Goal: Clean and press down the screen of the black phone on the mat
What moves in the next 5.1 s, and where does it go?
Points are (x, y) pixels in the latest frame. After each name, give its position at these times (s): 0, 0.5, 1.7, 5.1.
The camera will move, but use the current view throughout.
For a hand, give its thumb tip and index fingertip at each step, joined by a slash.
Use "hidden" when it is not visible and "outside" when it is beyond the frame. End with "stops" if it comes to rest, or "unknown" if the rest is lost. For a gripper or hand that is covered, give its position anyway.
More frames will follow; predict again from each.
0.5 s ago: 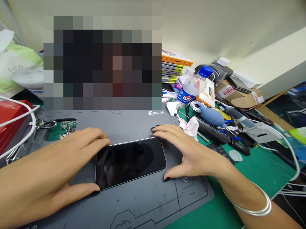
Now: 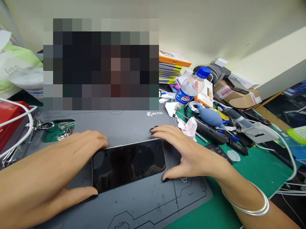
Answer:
white cleaning wipe: (171, 108) (171, 108) (133, 149) (155, 139)
right hand: (159, 179)/(148, 137) (171, 131)/(171, 117) (140, 191)/(126, 167) (165, 145)/(158, 145)

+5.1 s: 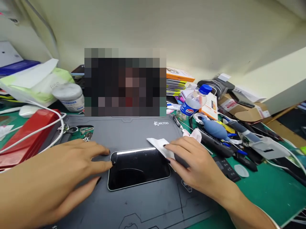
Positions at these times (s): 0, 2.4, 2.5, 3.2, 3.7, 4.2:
white cleaning wipe: (162, 146) (172, 139) (169, 141) (169, 138) (169, 139) (174, 143)
right hand: (171, 152)/(164, 151) (162, 164)/(170, 166) (167, 154)/(172, 157) (176, 146)/(167, 150) (173, 150)/(162, 154) (177, 145)/(168, 141)

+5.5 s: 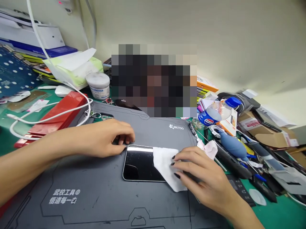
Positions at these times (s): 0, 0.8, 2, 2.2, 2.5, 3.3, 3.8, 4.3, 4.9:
white cleaning wipe: (168, 166) (175, 172) (173, 163) (173, 161) (172, 163) (174, 166) (174, 166) (173, 165) (148, 165)
left hand: (122, 142)/(129, 146) (122, 144)/(128, 149) (119, 151)/(128, 150) (120, 153)/(129, 149) (122, 159)/(128, 150) (123, 153)/(128, 150) (122, 163)/(129, 150) (125, 147)/(129, 150) (123, 143)/(129, 149)
right hand: (180, 164)/(174, 169) (178, 166)/(172, 170) (180, 165)/(174, 164) (178, 166)/(173, 161) (176, 166)/(172, 160) (174, 168)/(173, 162) (174, 167)/(172, 161) (173, 167)/(171, 161) (149, 165)/(145, 169)

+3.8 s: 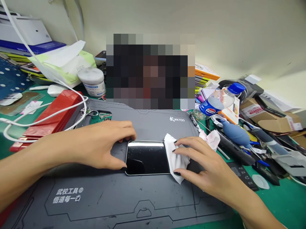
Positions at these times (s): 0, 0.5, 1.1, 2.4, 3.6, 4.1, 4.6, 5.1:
white cleaning wipe: (176, 157) (176, 156) (153, 157) (136, 156) (191, 124) stops
left hand: (123, 158)/(130, 145) (125, 143)/(129, 145) (123, 139)/(130, 144) (121, 137)/(129, 145) (123, 139)/(131, 143) (127, 150)/(132, 146) (119, 163)/(133, 144) (119, 161)/(134, 144)
right hand: (176, 158)/(174, 153) (176, 159)/(173, 153) (151, 159)/(146, 163) (135, 164)/(129, 166) (197, 127)/(193, 126) (180, 160)/(177, 143) (224, 172)/(192, 136) (211, 173)/(187, 137)

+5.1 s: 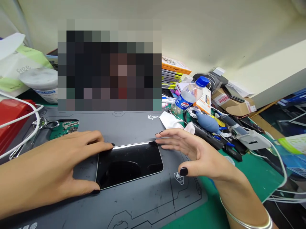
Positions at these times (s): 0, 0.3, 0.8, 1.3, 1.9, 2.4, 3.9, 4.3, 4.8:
clear glass screen protector: (130, 164) (130, 164) (130, 164) (130, 164) (130, 164) (130, 161) (140, 146) (130, 156) (129, 159)
left hand: (93, 174)/(109, 151) (94, 174)/(110, 153) (95, 174)/(110, 154) (94, 173)/(111, 152) (96, 177)/(110, 155) (93, 178)/(110, 154) (102, 175)/(106, 150) (100, 180)/(107, 147) (95, 178)/(98, 156)
right hand: (176, 171)/(160, 135) (173, 169)/(161, 136) (184, 148)/(166, 135) (184, 136)/(171, 134) (184, 129)/(173, 133) (169, 142)/(161, 134) (158, 153)/(152, 141) (144, 163)/(134, 158) (148, 164)/(139, 161)

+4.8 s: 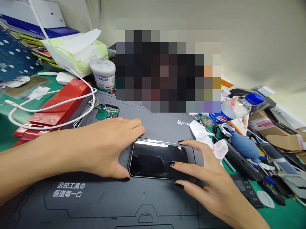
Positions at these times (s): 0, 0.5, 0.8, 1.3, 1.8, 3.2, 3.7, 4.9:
left hand: (124, 166)/(132, 146) (123, 168)/(130, 146) (122, 166)/(130, 147) (116, 166)/(130, 147) (119, 165)/(130, 147) (122, 170)/(129, 146) (119, 170)/(128, 147) (124, 165)/(131, 146)
right hand: (179, 171)/(171, 165) (177, 175)/(172, 170) (177, 173)/(171, 170) (175, 172)/(167, 169) (178, 172)/(168, 169) (178, 172)/(167, 170) (179, 171)/(167, 169) (185, 173)/(174, 170)

